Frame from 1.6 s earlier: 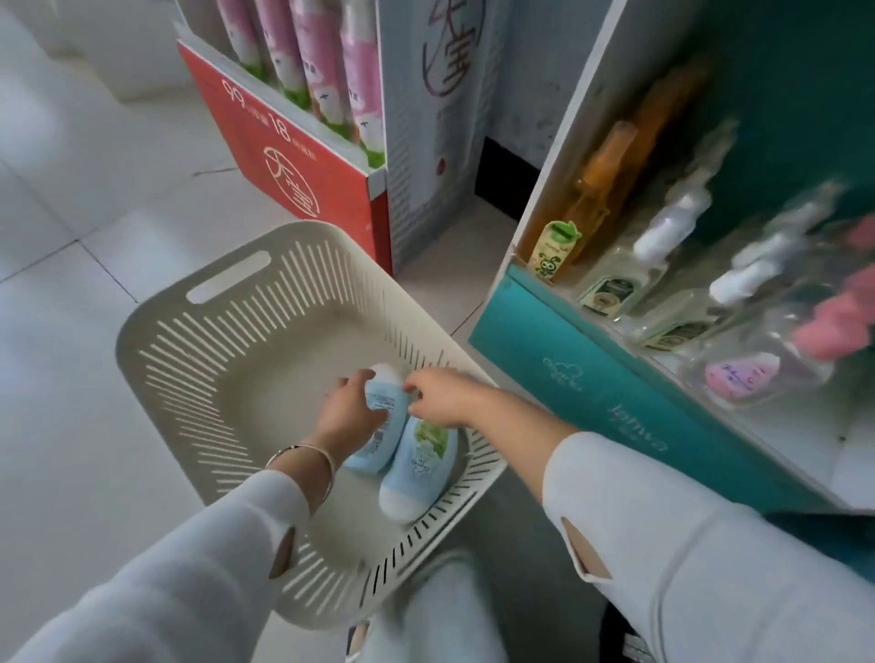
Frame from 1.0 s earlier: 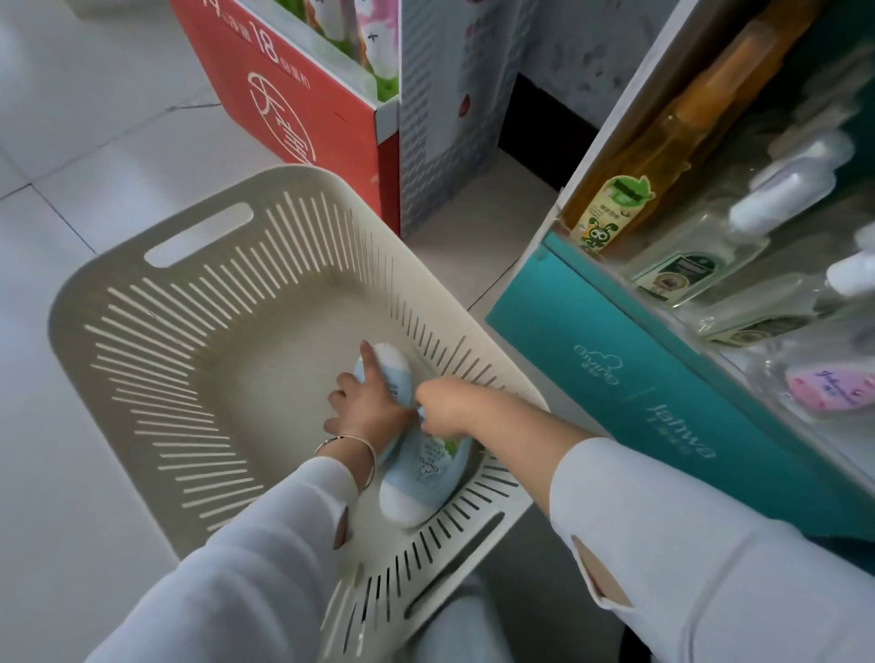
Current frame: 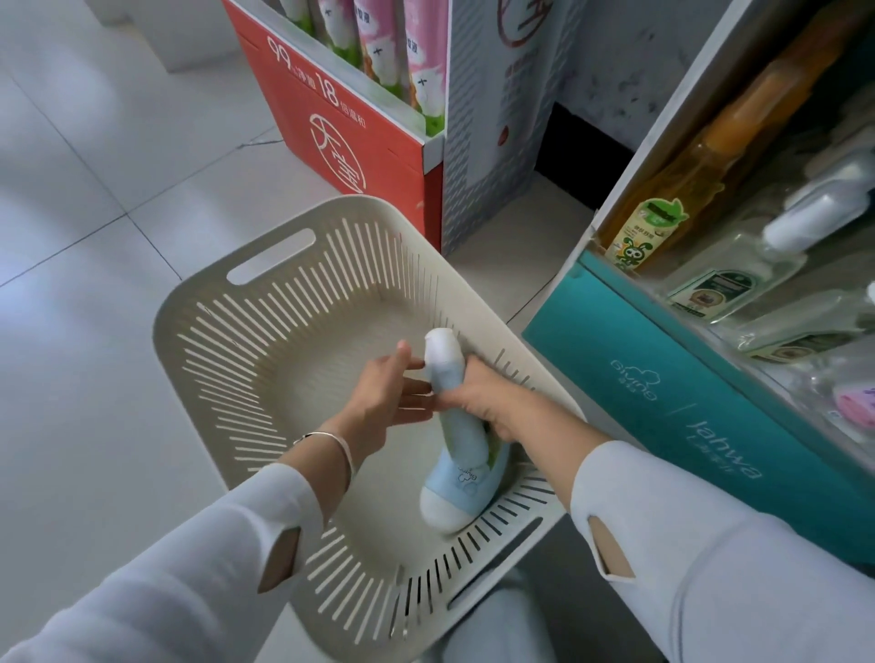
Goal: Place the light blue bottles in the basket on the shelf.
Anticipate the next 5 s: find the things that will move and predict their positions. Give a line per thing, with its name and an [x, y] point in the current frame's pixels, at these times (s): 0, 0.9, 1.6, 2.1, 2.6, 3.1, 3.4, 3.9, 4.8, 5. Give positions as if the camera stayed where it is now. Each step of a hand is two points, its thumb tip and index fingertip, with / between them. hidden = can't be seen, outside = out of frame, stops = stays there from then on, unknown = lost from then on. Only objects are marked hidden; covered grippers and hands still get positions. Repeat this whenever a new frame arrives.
light blue bottle with white cap and green label: [455, 403] [414, 383] [397, 392] [344, 278] hidden hidden hidden hidden outside outside
light blue bottle with white cap and green label: [462, 488] [462, 488] [459, 495] [398, 461] hidden hidden hidden hidden hidden hidden
left hand: [408, 341]/[428, 366] [427, 393]/[410, 364] [412, 403]/[392, 375] [369, 328]/[334, 257] unknown
right hand: [418, 406]/[430, 373] [445, 343]/[427, 365] [480, 478]/[454, 459] [408, 463]/[394, 388] unknown

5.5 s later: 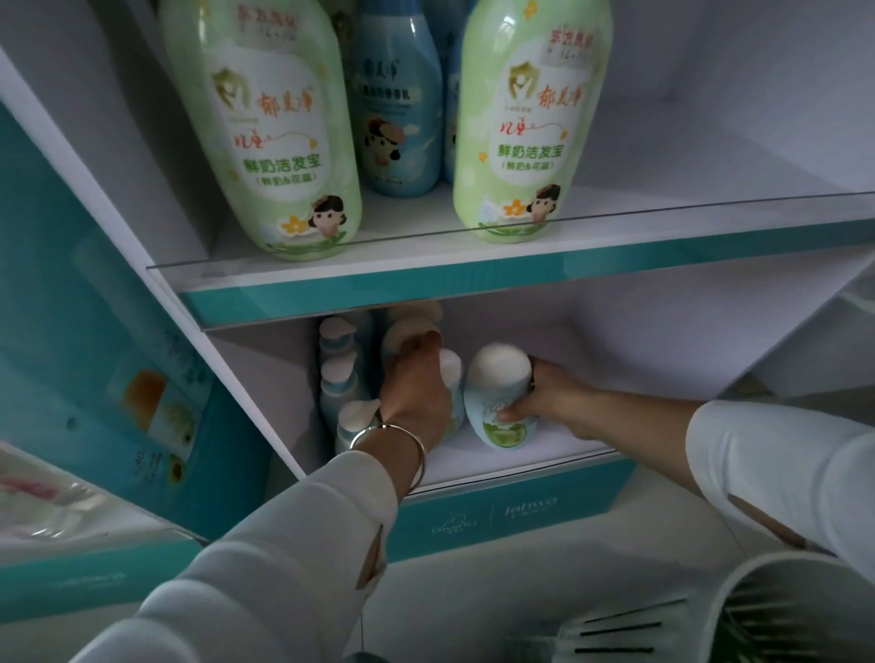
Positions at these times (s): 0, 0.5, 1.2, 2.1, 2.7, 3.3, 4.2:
light blue bottle with white cap and green label: [451, 388] [458, 385] [441, 369] hidden hidden [416, 385] [416, 385]
light blue bottle with white cap and green label: [499, 395] [500, 398] [443, 432] stops
cream slotted plastic basket: [738, 622] [738, 622] [738, 622] [738, 622] [738, 622] [738, 622] outside
left hand: [441, 378]/[433, 338] [447, 373]/[450, 335] [445, 365]/[439, 354] [423, 460]/[413, 411] [469, 423]/[463, 371] [806, 551]/[759, 497] outside/[743, 611]
right hand: [498, 424]/[496, 373] [491, 399]/[488, 355] [451, 432]/[436, 388] [505, 429]/[501, 398] [529, 392]/[526, 378] [800, 513]/[754, 452] outside

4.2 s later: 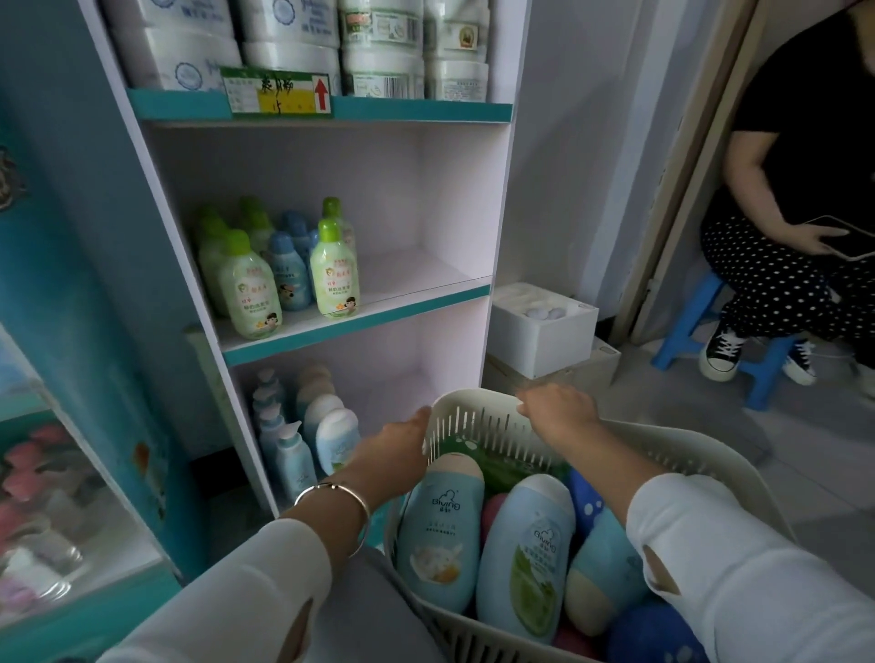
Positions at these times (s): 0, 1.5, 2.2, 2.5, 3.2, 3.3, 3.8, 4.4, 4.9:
light blue bottle with beige cap and flower label: [442, 533] [523, 435] [402, 403] [380, 392] [359, 393] [358, 394] [358, 387] [352, 376] [352, 376]
cream slotted plastic basket: [581, 540] [621, 546] stops
left hand: [424, 444]/[431, 410] [506, 394]/[504, 384] [412, 401]/[394, 380] [374, 386]/[364, 362] [329, 373]/[330, 375] [330, 375]/[333, 377] [337, 377]/[341, 370] [406, 372]/[406, 363] [563, 447]/[562, 427]
right hand: [523, 395]/[524, 394] [524, 399]/[516, 374] [398, 385]/[382, 365] [376, 385]/[369, 364] [354, 374]/[352, 358] [351, 373]/[351, 356] [356, 377]/[353, 347] [405, 382]/[403, 374] [562, 456]/[552, 454]

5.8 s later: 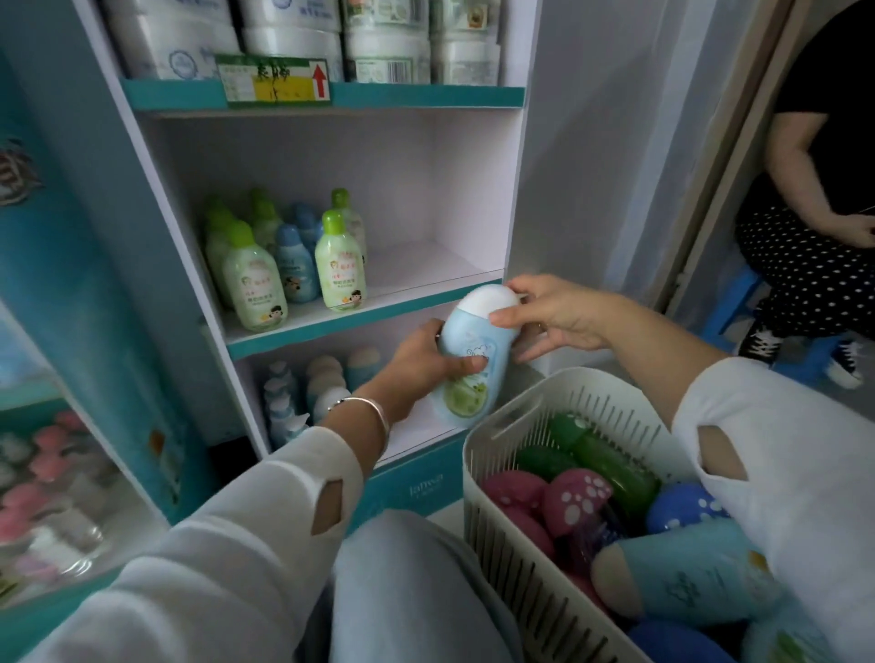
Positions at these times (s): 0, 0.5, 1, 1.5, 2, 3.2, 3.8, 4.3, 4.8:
light blue bottle with white cap and green label: [474, 355] [400, 391] [371, 387] [374, 382] stops
light blue bottle with beige cap and flower label: [688, 574] hidden hidden hidden hidden [700, 569] [549, 433] [418, 360] [386, 384]
left hand: [489, 366]/[465, 339] [359, 383]/[363, 356] [345, 376]/[353, 365] [354, 379]/[361, 366] [384, 382]/[385, 375] [662, 598]/[647, 531] [560, 385]/[528, 356] [428, 323]/[401, 298] [364, 374]/[374, 365]
right hand: [489, 323]/[485, 304] [403, 385]/[404, 364] [374, 383]/[368, 364] [376, 379]/[373, 358] [389, 386]/[385, 377] [635, 482]/[637, 490] [545, 367]/[527, 379] [405, 366]/[396, 327] [386, 387]/[385, 359]

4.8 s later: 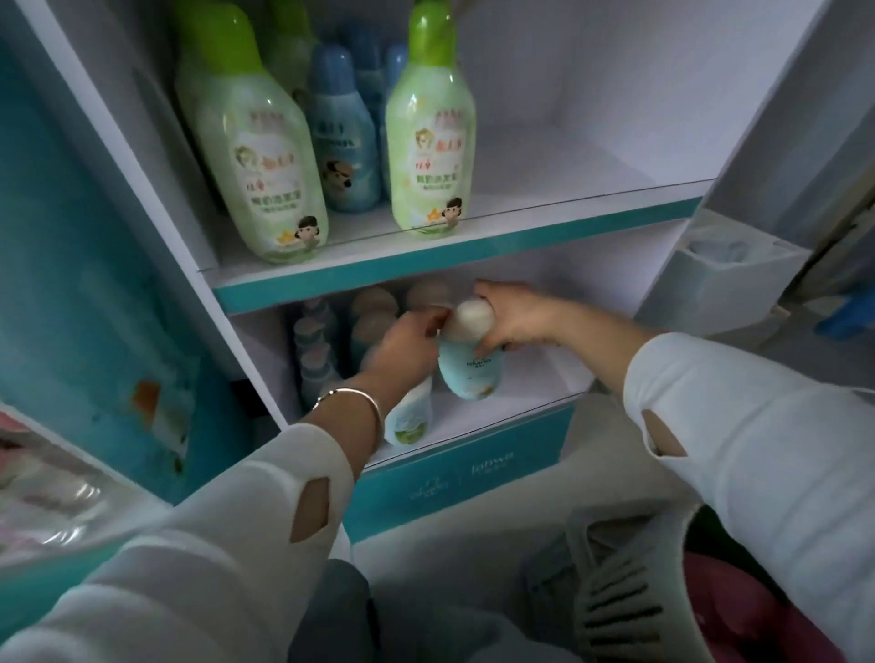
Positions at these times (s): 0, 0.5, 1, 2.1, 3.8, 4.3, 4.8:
light blue bottle with beige cap and flower label: [470, 351] [452, 364] [456, 366] [444, 347] stops
light blue bottle with white cap and green label: outside outside outside outside outside [490, 371] [460, 383]
left hand: [442, 335]/[455, 319] [431, 338]/[443, 324] [438, 342]/[452, 316] outside [862, 341]/[748, 249] [441, 379]/[456, 363] [446, 371]/[462, 365]
right hand: [471, 356]/[471, 313] [451, 367]/[441, 327] [456, 361]/[462, 335] outside [855, 286]/[832, 210] [483, 369]/[485, 326] [458, 359]/[456, 358]

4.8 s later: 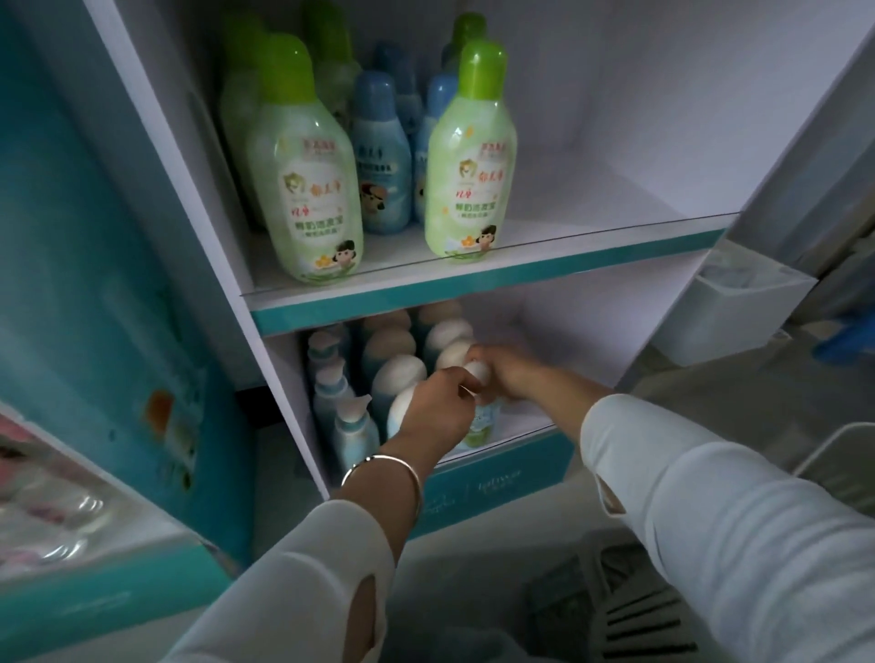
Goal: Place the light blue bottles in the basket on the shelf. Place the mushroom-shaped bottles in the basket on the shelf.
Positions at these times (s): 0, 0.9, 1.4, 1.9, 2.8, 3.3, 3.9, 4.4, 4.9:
light blue bottle with white cap and green label: [477, 403] [484, 405] [488, 406] [475, 414] [532, 522] [532, 522] hidden hidden hidden
cream slotted plastic basket: [725, 574] [725, 574] [725, 574] [725, 574] outside outside outside outside outside
left hand: [464, 391]/[479, 385] [454, 399]/[459, 359] [473, 411]/[489, 401] [458, 450]/[474, 447] [743, 649]/[718, 574] [600, 633]/[617, 581] outside/[283, 627] outside/[28, 635] outside/[32, 599]
right hand: [472, 377]/[469, 376] [472, 394]/[481, 379] [477, 402]/[487, 388] [472, 383]/[488, 364] [734, 432]/[729, 412] [593, 467]/[591, 479] [300, 591]/[277, 563] outside outside/[247, 621]

